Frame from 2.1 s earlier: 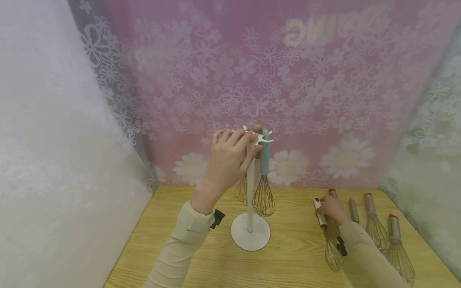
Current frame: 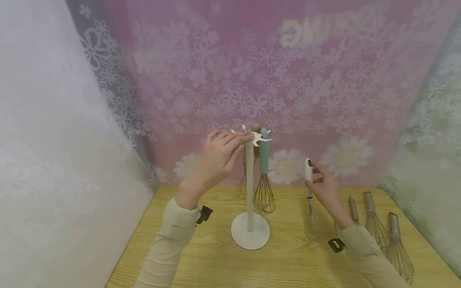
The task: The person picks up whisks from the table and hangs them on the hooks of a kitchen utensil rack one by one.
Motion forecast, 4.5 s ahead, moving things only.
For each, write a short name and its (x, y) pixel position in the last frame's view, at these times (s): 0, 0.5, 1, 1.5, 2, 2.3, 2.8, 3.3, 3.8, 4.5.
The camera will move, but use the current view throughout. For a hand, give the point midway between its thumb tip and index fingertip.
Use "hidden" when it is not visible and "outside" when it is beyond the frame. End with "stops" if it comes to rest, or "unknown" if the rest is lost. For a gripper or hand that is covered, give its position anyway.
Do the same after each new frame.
white-handled whisk: (310, 197) (306, 189) (299, 182) (293, 180) (285, 178) (280, 178) (271, 177) (267, 175) (267, 175) (268, 170)
right hand: (312, 171) (309, 164) (303, 157) (296, 153) (285, 151) (279, 151) (272, 153) (271, 154) (274, 153) (281, 154)

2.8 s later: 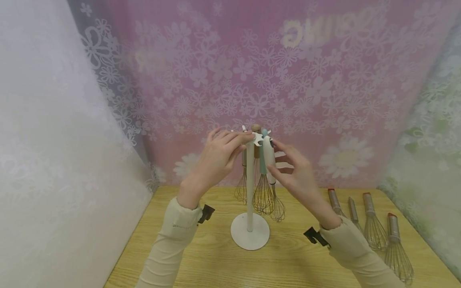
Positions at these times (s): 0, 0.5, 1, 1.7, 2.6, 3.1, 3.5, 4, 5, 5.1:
right hand: (273, 153) (272, 154) (275, 154) (282, 154) (310, 155) (325, 154) (330, 158) (336, 161) (336, 177) (336, 180)

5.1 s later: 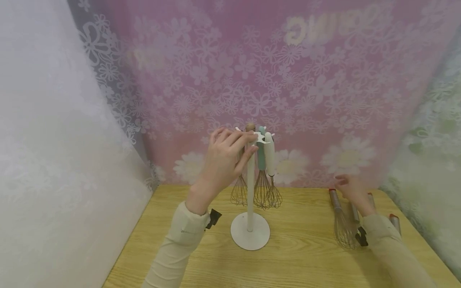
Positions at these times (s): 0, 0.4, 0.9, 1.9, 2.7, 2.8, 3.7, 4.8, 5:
steel whisk with red cap: (339, 215) (339, 215) (339, 215) (336, 213) (337, 211) (337, 210) (335, 201) (328, 189) (327, 188)
right hand: (338, 180) (338, 187) (338, 191) (337, 198) (339, 191) (339, 190) (339, 178) (331, 168) (330, 168)

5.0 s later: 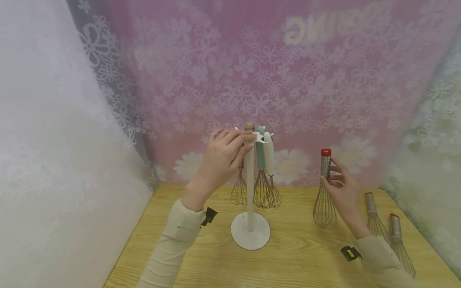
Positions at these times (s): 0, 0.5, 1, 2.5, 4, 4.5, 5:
steel whisk with red cap: (325, 187) (318, 186) (313, 185) (284, 180) (269, 180) (264, 176) (265, 173)
right hand: (330, 167) (323, 167) (317, 166) (286, 161) (270, 166) (271, 166) (277, 164)

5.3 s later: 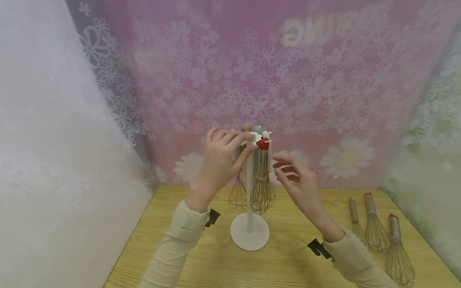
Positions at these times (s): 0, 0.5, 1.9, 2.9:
right hand: (279, 164) (288, 163) (316, 163) (343, 168)

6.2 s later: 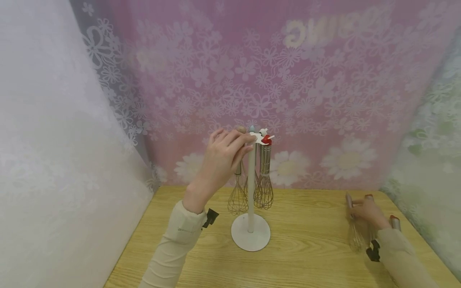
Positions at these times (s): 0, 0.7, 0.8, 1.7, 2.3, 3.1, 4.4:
small steel whisk: (352, 219) (344, 208) (342, 207) (333, 197) (327, 193) (320, 191) (308, 188)
right hand: (352, 203) (346, 193) (345, 192) (337, 183) (331, 180) (323, 180) (313, 175)

